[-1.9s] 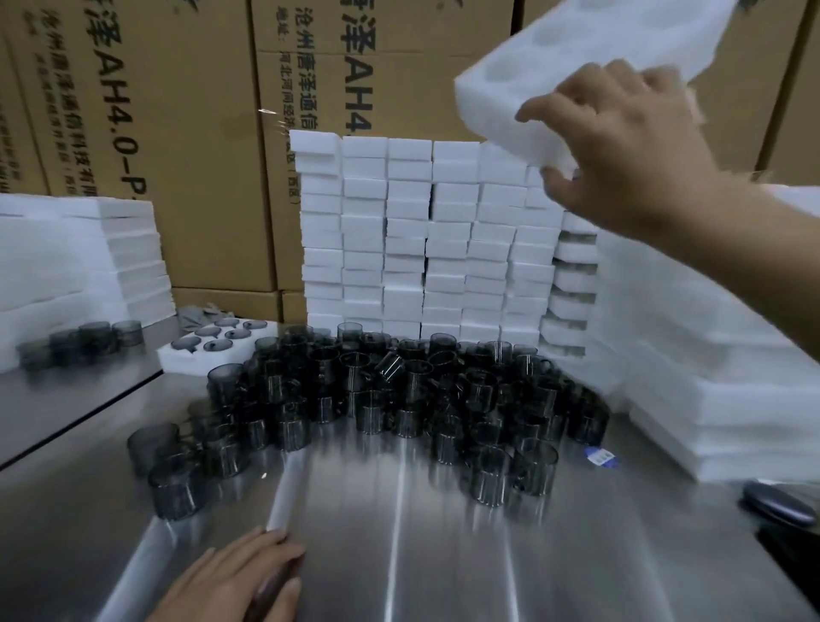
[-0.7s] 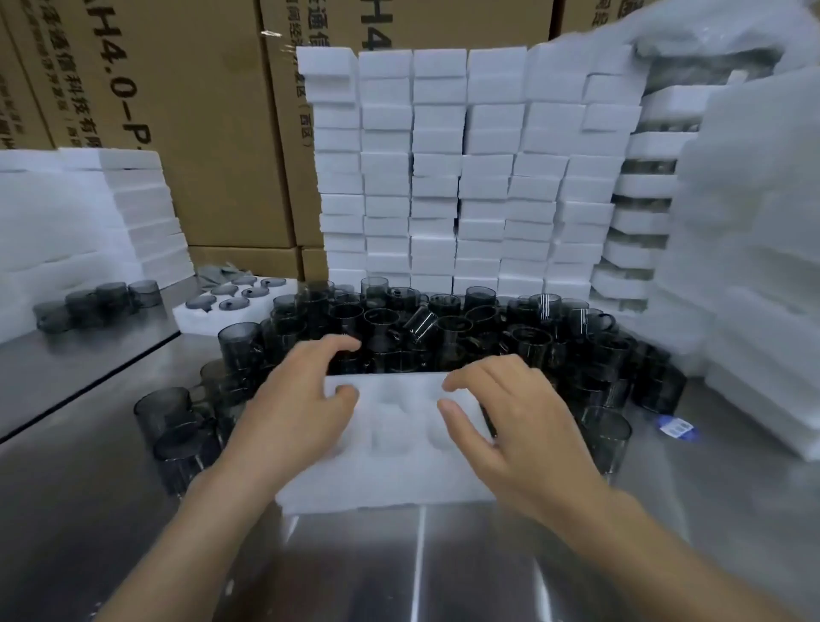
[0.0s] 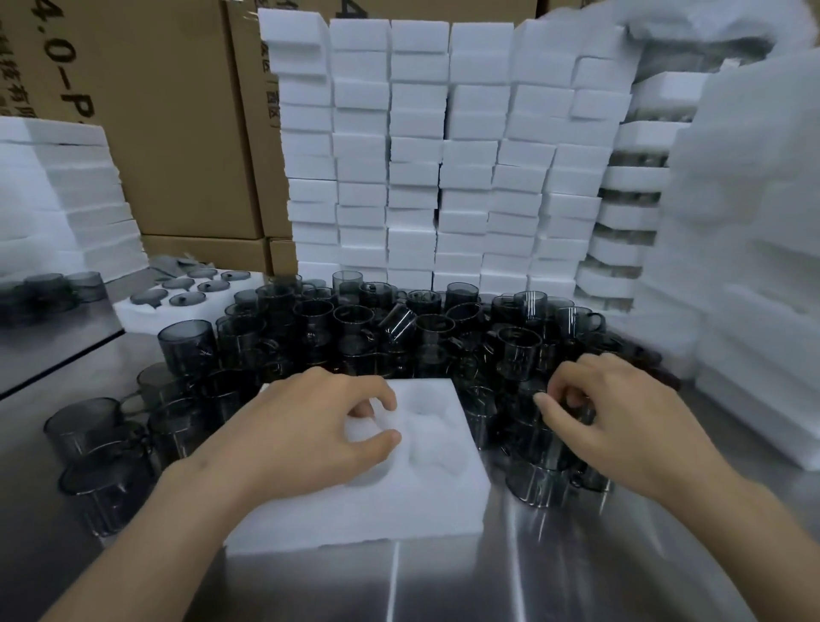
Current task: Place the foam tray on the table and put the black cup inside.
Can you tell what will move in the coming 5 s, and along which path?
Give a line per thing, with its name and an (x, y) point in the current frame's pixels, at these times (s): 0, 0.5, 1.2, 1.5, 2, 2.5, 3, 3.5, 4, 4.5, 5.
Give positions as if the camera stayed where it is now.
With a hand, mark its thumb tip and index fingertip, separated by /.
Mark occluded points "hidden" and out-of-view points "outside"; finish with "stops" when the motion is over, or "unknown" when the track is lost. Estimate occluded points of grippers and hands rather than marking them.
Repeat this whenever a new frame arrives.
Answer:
white foam tray with six pockets: (365, 459) (360, 490) (415, 484) (425, 514) stops
smoky black glass cup: hidden hidden hidden hidden (620, 371) (599, 335) (464, 374) (471, 360) (468, 343) (447, 351) (495, 337)
left hand: (403, 429)/(398, 397) (400, 435)/(397, 416) (448, 422)/(459, 411) (407, 356)/(411, 363) (395, 389)/(400, 404) (391, 373)/(402, 384) (449, 408)/(444, 346) (452, 404)/(445, 338) (416, 331)/(477, 415) (421, 350)/(457, 347) (422, 347)/(437, 330)
right hand: (539, 394)/(556, 409) (531, 420)/(552, 429) (560, 415)/(572, 422) (586, 390)/(583, 400) (601, 370)/(599, 344) (591, 344)/(602, 337) (472, 416)/(487, 363) (477, 419)/(514, 325) (485, 439)/(503, 325) (465, 432)/(489, 345) (515, 374)/(487, 348)

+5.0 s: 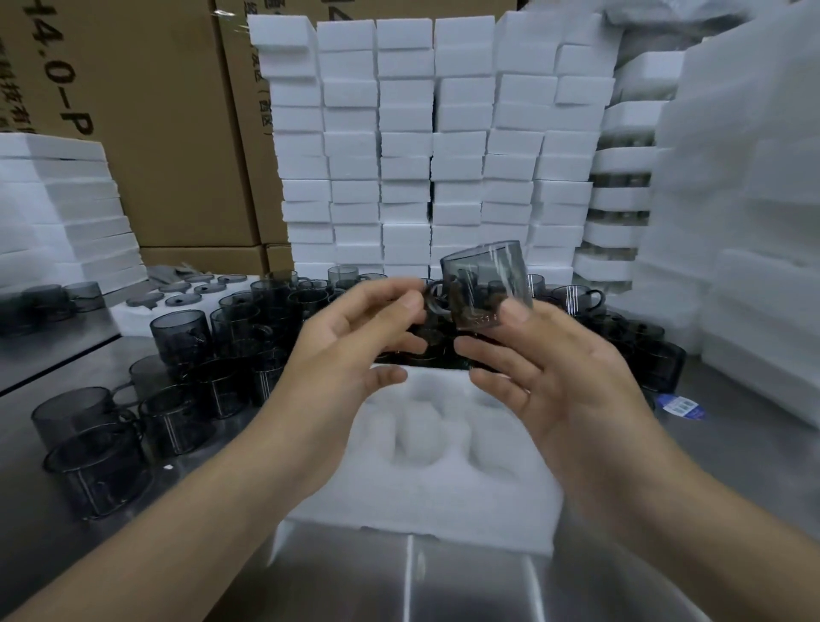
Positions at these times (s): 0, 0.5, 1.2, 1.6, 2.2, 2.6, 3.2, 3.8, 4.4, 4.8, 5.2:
white foam tray with six pockets: (420, 455) (420, 455) (420, 455) (420, 455) (420, 455) (420, 455) (431, 481) (431, 479) (431, 481) (431, 479) (440, 474)
smoky black glass cup: (487, 285) (483, 297) (463, 300) (456, 300) (467, 347) (485, 349) (500, 377) (508, 392) (512, 403) stops
smoky black glass cup: (565, 430) (565, 430) (565, 430) (565, 430) (565, 430) (565, 430) (565, 430) (565, 430) (565, 430) (565, 430) (576, 411)
left hand: (413, 298)/(428, 288) (424, 307)/(433, 305) (430, 301)/(441, 290) (423, 303)/(443, 282) (474, 366)/(448, 294) (451, 355)/(450, 296) (452, 425)/(456, 405) (452, 424)/(451, 400) (441, 428)/(449, 394) (444, 428)/(434, 413) (447, 419)/(441, 411)
right hand: (508, 312)/(481, 301) (484, 334)/(482, 298) (476, 336)/(470, 302) (494, 305)/(431, 337) (476, 354)/(476, 296) (489, 348)/(489, 328) (474, 391)/(500, 346) (477, 412)/(513, 373) (499, 358)/(501, 358) (568, 358)/(582, 362) (550, 432)/(549, 382)

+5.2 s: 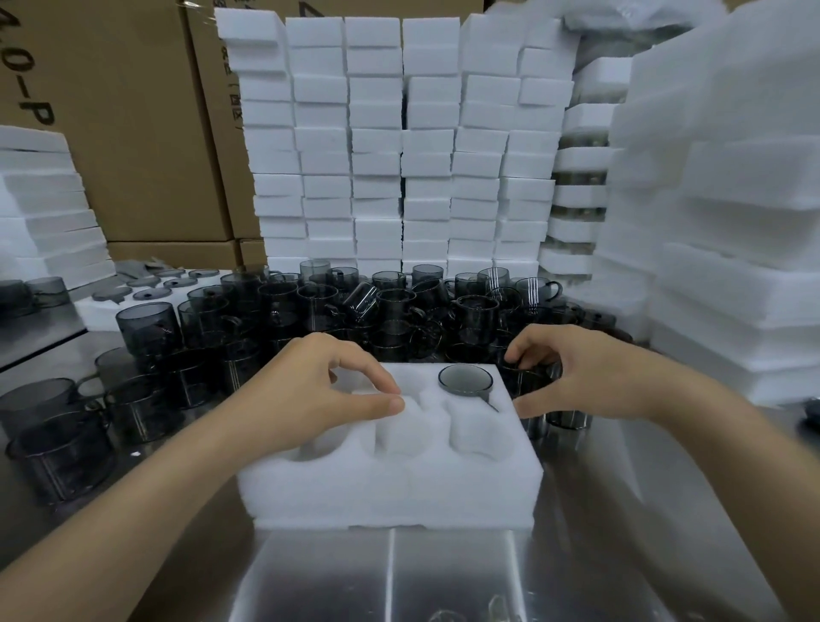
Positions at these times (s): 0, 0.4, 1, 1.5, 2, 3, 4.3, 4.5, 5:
smoky black glass cup: (527, 391) (534, 369) (465, 321) (431, 283) (412, 274) (437, 299) (441, 287) (437, 285) (436, 272)
left hand: (403, 399)/(400, 392) (417, 397)/(406, 397) (456, 356)/(441, 266) (444, 325)/(396, 225) (430, 301)/(369, 197) (383, 273)/(432, 371) (436, 326)/(417, 265) (437, 317)/(415, 249) (427, 309)/(406, 240)
right hand: (501, 410)/(504, 365) (519, 392)/(504, 341) (456, 350)/(455, 305) (438, 341)/(487, 244) (432, 348)/(465, 254) (442, 333)/(447, 282) (455, 312)/(485, 291) (447, 311)/(480, 284) (484, 271)/(447, 294)

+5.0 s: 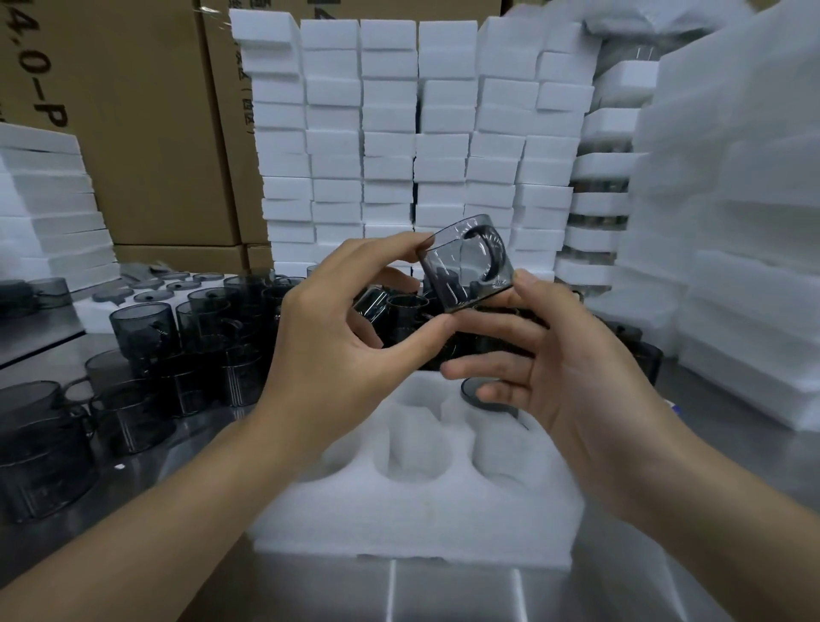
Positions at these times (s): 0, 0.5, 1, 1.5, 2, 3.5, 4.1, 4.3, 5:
smoky black glass cup: (465, 263) (472, 263) (462, 322) (498, 356) (507, 408) (509, 451) (522, 459) stops
left hand: (447, 311)/(425, 234) (457, 322)/(424, 226) (463, 355)/(460, 276) (430, 327)/(453, 284) (414, 303)/(438, 316) (420, 311)/(438, 330) (367, 294)/(379, 321) (379, 322)/(377, 350) (386, 315)/(389, 350)
right hand: (513, 269)/(468, 296) (508, 268)/(458, 295) (490, 295)/(491, 275) (491, 324)/(489, 352) (513, 389)/(467, 381) (478, 484)/(487, 437) (485, 393)/(482, 394) (586, 284)/(575, 309) (584, 377)/(596, 378)

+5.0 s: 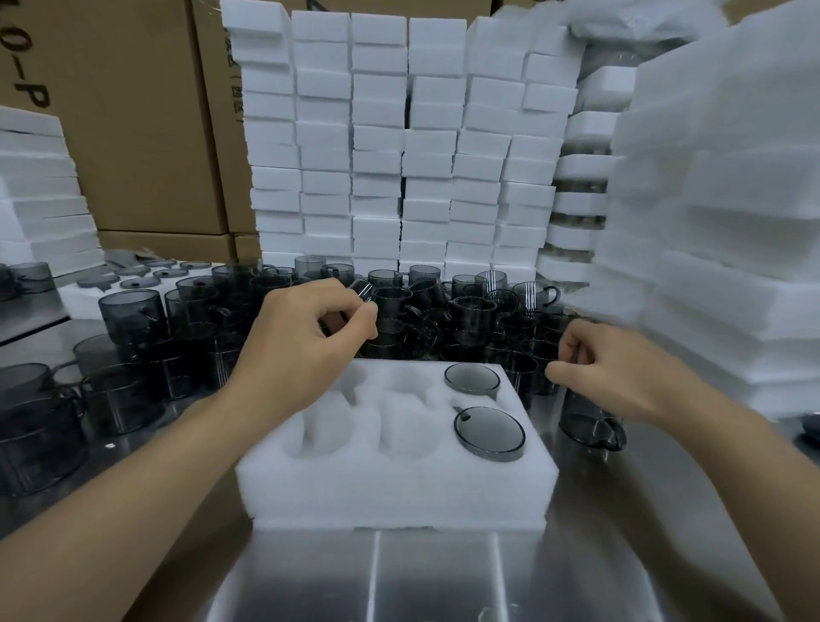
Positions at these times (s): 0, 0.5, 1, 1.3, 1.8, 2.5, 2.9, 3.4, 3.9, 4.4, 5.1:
smoky black glass cup: (589, 415) (568, 378) (453, 330) (422, 275) (402, 259) (420, 303) (431, 334) (434, 255) (405, 222) (434, 283) (444, 295)
left hand: (369, 305)/(371, 338) (371, 305)/(365, 337) (440, 358)/(446, 284) (424, 319)/(397, 239) (395, 293)/(381, 213) (415, 306)/(412, 275) (402, 301)/(431, 296) (413, 279)/(411, 237) (390, 248)/(367, 197) (417, 322)/(421, 238) (423, 332)/(420, 257)
right hand: (552, 366)/(565, 368) (541, 358)/(557, 348) (427, 363)/(460, 274) (439, 348)/(479, 261) (448, 344)/(445, 283) (445, 348)/(454, 252) (429, 352)/(459, 274) (437, 340)/(486, 241) (443, 344)/(467, 265) (455, 322)/(488, 247) (452, 334)/(479, 255)

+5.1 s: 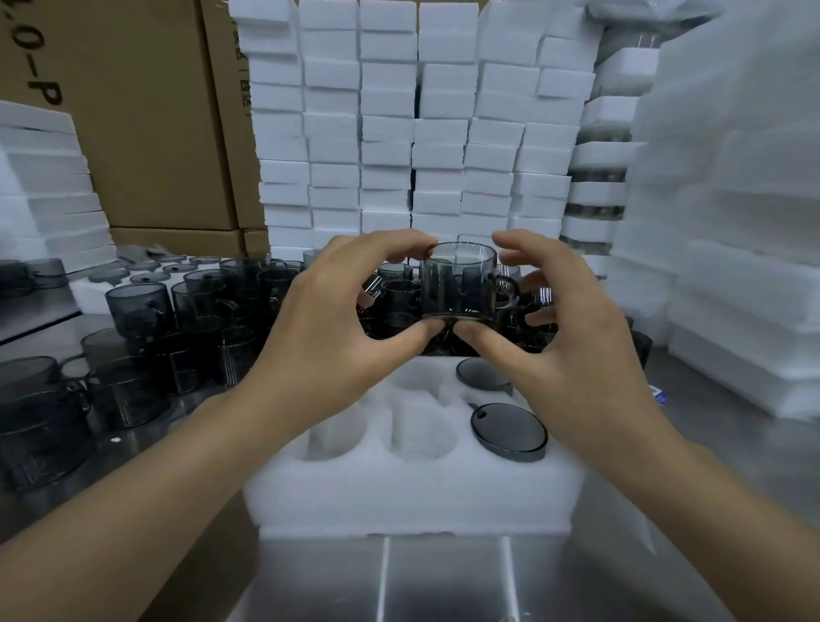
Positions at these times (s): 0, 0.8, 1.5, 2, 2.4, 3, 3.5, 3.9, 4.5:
smoky black glass cup: (459, 281) (461, 295) (441, 299) (410, 341) (414, 352) (415, 361) (417, 365) (417, 369) (415, 373)
left hand: (435, 323)/(431, 244) (439, 336)/(438, 256) (455, 341)/(444, 248) (431, 372)/(454, 305) (412, 353)/(446, 311) (423, 332)/(446, 312) (421, 348)/(444, 329) (425, 356)/(444, 334) (433, 364)/(447, 343)
right hand: (465, 325)/(494, 241) (461, 341)/(496, 270) (482, 298)/(461, 276) (445, 347)/(432, 320) (455, 371)/(438, 349) (456, 370)/(438, 383) (454, 375)/(435, 388) (452, 378)/(436, 393) (447, 389)/(434, 402)

